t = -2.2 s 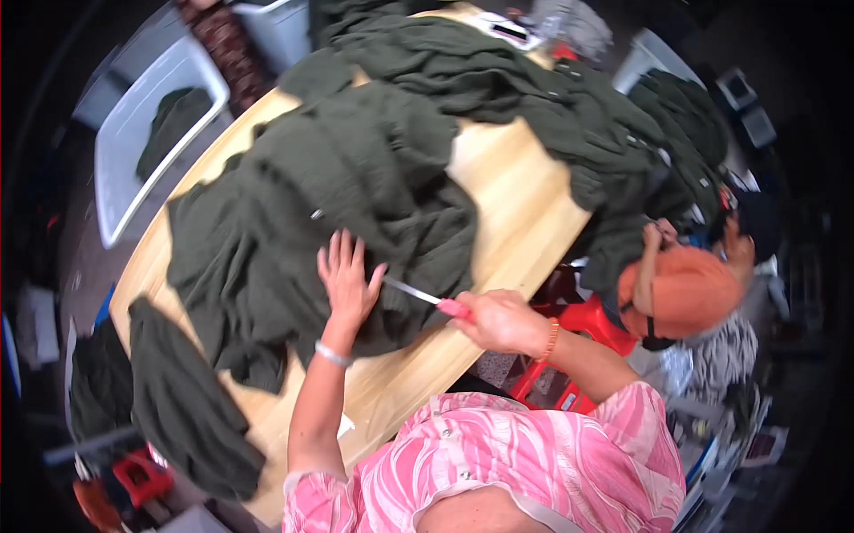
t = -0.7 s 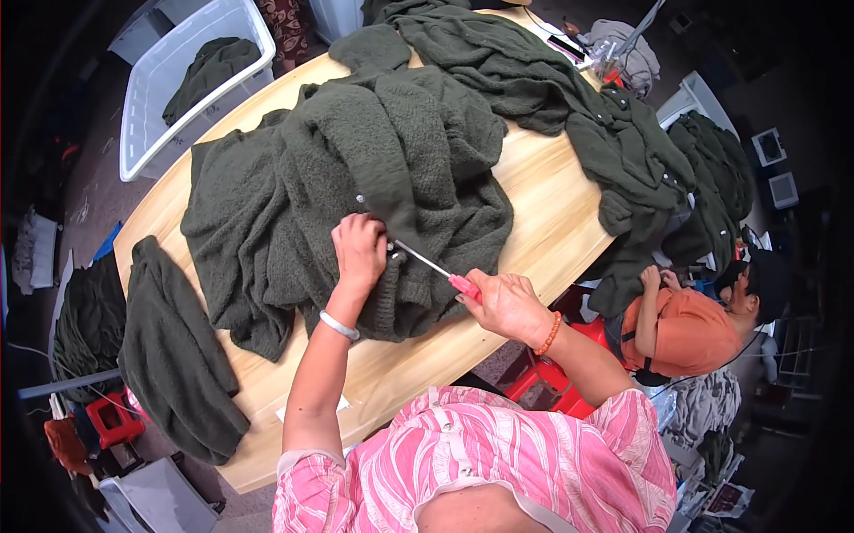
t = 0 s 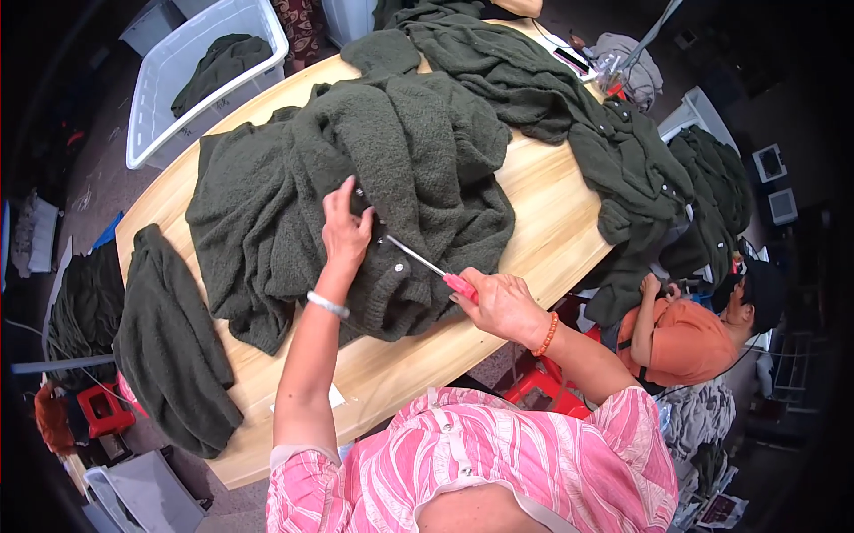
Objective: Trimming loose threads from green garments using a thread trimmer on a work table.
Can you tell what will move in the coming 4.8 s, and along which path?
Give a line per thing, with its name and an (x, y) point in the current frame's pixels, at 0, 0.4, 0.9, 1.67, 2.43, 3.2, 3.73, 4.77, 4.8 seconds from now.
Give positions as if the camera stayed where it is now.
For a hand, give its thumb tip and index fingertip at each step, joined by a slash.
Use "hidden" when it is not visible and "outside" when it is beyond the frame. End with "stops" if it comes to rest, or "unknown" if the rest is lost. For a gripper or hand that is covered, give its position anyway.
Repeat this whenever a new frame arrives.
thread trimmer with pink-red handle: (444, 276) (442, 281) (454, 323) (479, 276) (403, 260) (403, 259) (441, 261) (458, 256) (455, 256)
dark green knit cardigan: (380, 193) (374, 202) (379, 205) (320, 247) (144, 469) (166, 330) stops
dark green knit cardigan: hidden hidden hidden hidden (247, 228) (247, 228) (257, 220) (209, 254) (208, 255)
left hand: (364, 212)/(353, 189) (368, 225)/(363, 212) (403, 306)/(388, 270) (211, 335)/(221, 319) unknown
right hand: (459, 299)/(472, 289) (459, 302)/(472, 291) (471, 341)/(480, 329) (485, 298)/(496, 290) (413, 281)/(424, 273) (403, 281)/(409, 269) (448, 280)/(446, 261) (464, 278)/(462, 257) (463, 276)/(461, 255)

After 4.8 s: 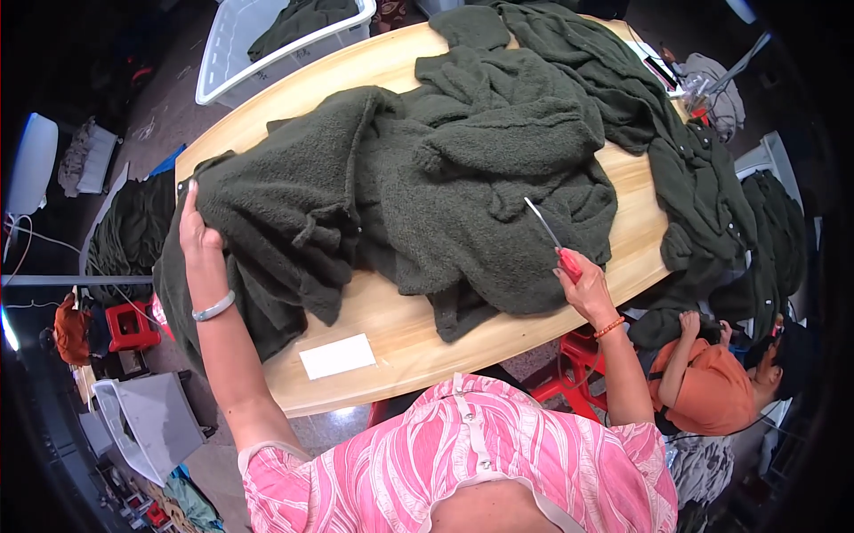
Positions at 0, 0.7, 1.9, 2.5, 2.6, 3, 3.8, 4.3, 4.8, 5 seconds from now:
thread trimmer with pink-red handle: (558, 248) (597, 235) (496, 19) (532, 121) (548, 129) (541, 150) (442, 284) (426, 293) (403, 282) (403, 273)
dark green knit cardigan: (294, 193) (433, 185) (423, 173) (421, 175) (421, 178) (408, 188) (409, 202) (403, 203) (399, 198) (396, 199)
left hand: (194, 179)/(206, 168) (383, 223)/(336, 188) (270, 223)/(275, 221) (312, 177)/(313, 176) (361, 195)/(361, 191) (410, 269)/(403, 261) (363, 258)/(359, 248) (352, 252)/(350, 240) (349, 249)/(349, 243) (345, 247)/(345, 239)
right hand: (561, 269)/(564, 248) (585, 257)/(589, 238) (506, 53)/(509, 30) (533, 147)/(537, 125) (549, 155)/(553, 134) (545, 179)/(547, 157) (455, 303)/(459, 285) (438, 315)/(447, 301) (422, 302)/(429, 285) (416, 296)/(423, 280)

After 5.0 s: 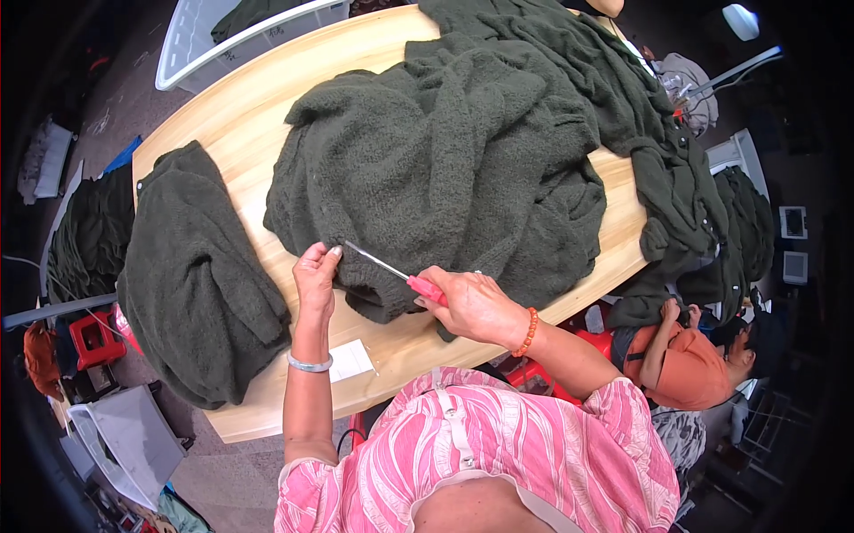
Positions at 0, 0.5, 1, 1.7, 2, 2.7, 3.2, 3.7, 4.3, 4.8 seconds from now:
thread trimmer with pink-red handle: (408, 280) (392, 257) (387, 242) (378, 252) (482, 203) (523, 307) (534, 302) (535, 301) (519, 295) (499, 313)
dark green knit cardigan: (387, 193) (384, 189) (367, 220) (373, 222) (346, 199) (415, 232) (408, 239) (418, 242) (410, 237) (407, 229)
left hand: (335, 247)/(333, 238) (334, 219)/(325, 233) (320, 189)/(315, 181) (333, 203)/(314, 220) (188, 132)/(184, 124) (399, 333)/(405, 312) (465, 297)/(469, 290) (438, 272)/(448, 268) (434, 266)/(440, 263) (391, 293)/(401, 283)
right hand: (424, 304)/(428, 286) (407, 283)/(416, 269) (400, 270)/(406, 253) (398, 272)/(412, 260) (485, 239)/(489, 218) (532, 326)/(534, 309) (543, 322)/(546, 307) (545, 321)/(546, 302) (533, 317)/(536, 301) (512, 329)/(511, 311)

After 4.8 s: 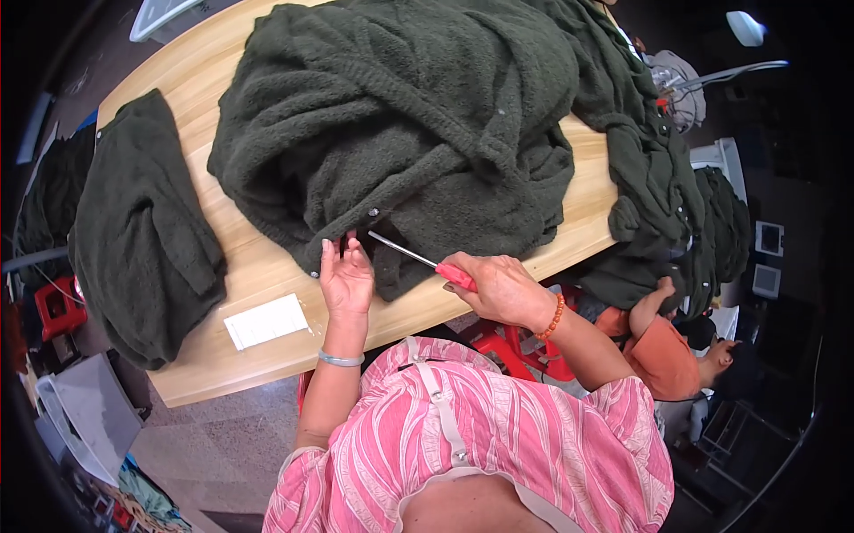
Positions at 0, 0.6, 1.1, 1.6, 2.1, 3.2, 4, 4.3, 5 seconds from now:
thread trimmer with pink-red handle: (438, 268) (419, 272) (412, 277) (379, 280) (364, 287) (365, 277) (439, 230) (465, 191) (441, 191)
dark green knit cardigan: (347, 173) (331, 168) (329, 161) (321, 163) (321, 160) (310, 150) (319, 123) (317, 130) (37, 386)
left hand: (325, 242)/(336, 231) (339, 243)/(336, 238) (341, 252)/(337, 247) (301, 254)/(307, 249) (301, 258)/(307, 252) (270, 259)/(279, 247) (235, 141)/(224, 115) (93, 265)/(81, 231) unknown
right hand: (451, 288)/(453, 268) (436, 292)/(438, 271) (429, 298)/(430, 278) (406, 295)/(410, 279) (388, 301)/(385, 283) (383, 297)/(385, 277) (443, 256)/(449, 240) (463, 220)/(472, 204) (442, 216)/(449, 202)

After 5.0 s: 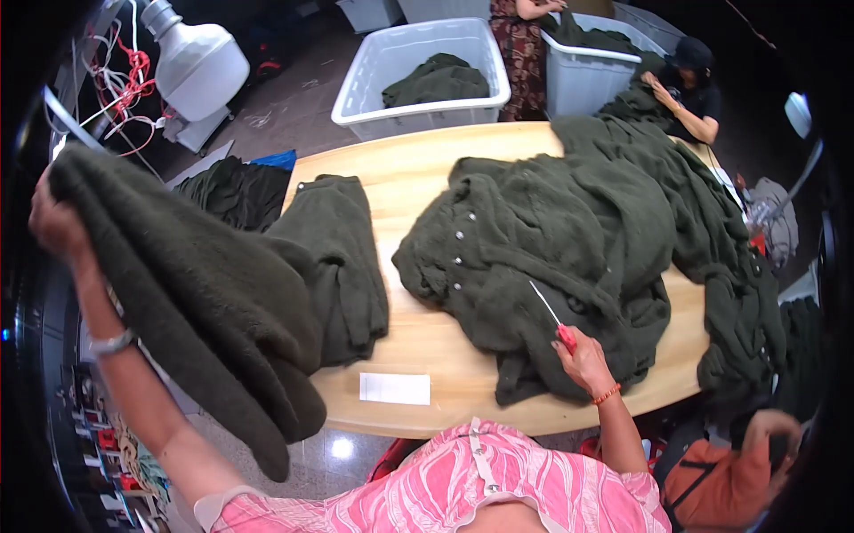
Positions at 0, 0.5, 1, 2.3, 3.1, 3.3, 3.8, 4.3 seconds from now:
thread trimmer with pink-red handle: (559, 326) (549, 326) (548, 338) (646, 394) (591, 371) (593, 367) (588, 337) (590, 373)
dark green knit cardigan: (200, 306) (314, 263) (331, 274) stops
left hand: (74, 169)/(62, 158) (319, 217)/(289, 199) (339, 248)/(321, 231) (510, 312)/(535, 290) (554, 288)/(558, 289) (546, 277)/(553, 277) (546, 280)/(550, 279) (544, 320)/(546, 300)
right hand: (556, 345)/(564, 335) (544, 341)/(552, 336) (540, 353)/(549, 345) (638, 408)/(644, 401) (590, 390)/(599, 382) (588, 390)/(597, 386) (587, 361)/(595, 357) (584, 391)/(592, 385)

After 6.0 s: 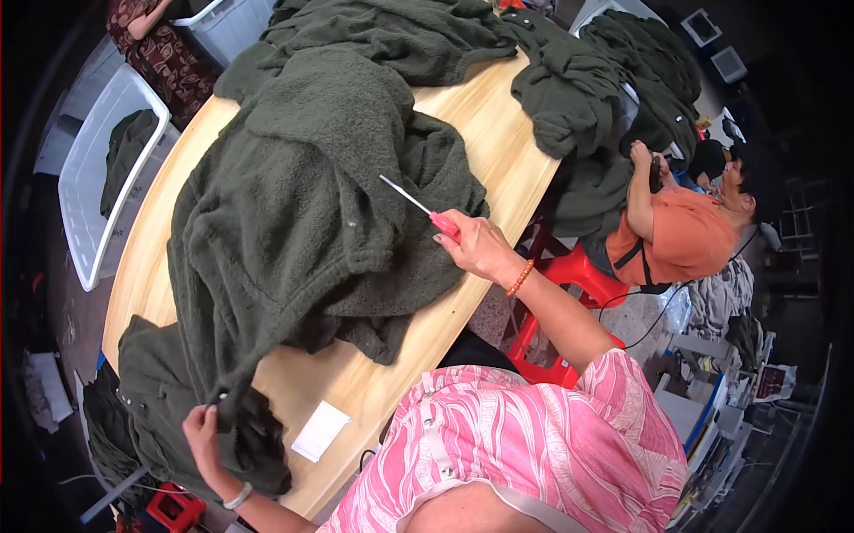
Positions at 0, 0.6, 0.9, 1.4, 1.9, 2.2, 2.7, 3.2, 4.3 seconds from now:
thread trimmer with pink-red handle: (432, 216) (437, 254) (441, 269) (426, 270) (422, 236) (425, 232) (415, 151) (453, 193) (425, 192)
dark green knit cardigan: (287, 220) (293, 217) (299, 214) (299, 214) (294, 208) (298, 207) (310, 196) (299, 193) (291, 200)
left hand: (213, 413)/(213, 407) (366, 229)/(366, 224) (361, 237)/(360, 234) (358, 240)/(355, 236) (359, 207)/(354, 218) (355, 211)/(354, 223) (379, 226)/(374, 234) (360, 176)/(354, 174) (342, 165)/(337, 159)
right hand: (439, 237)/(443, 219) (448, 275)/(451, 257) (457, 285)/(460, 270) (446, 289)/(446, 272) (441, 253)/(445, 238) (442, 254)/(447, 240) (427, 174)/(436, 169) (464, 214)/(467, 201) (442, 214)/(449, 201)

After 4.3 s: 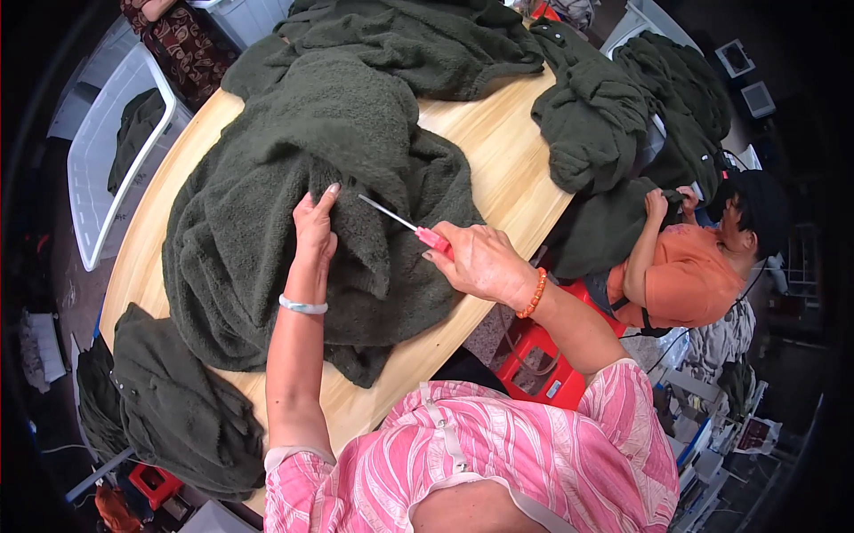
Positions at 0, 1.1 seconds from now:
thread trimmer with pink-red handle: (416, 231) (449, 296)
dark green knit cardigan: (280, 220) (254, 239)
left hand: (335, 185)/(332, 176) (290, 330)/(280, 321)
right hand: (432, 258)/(442, 242) (462, 317)/(461, 302)

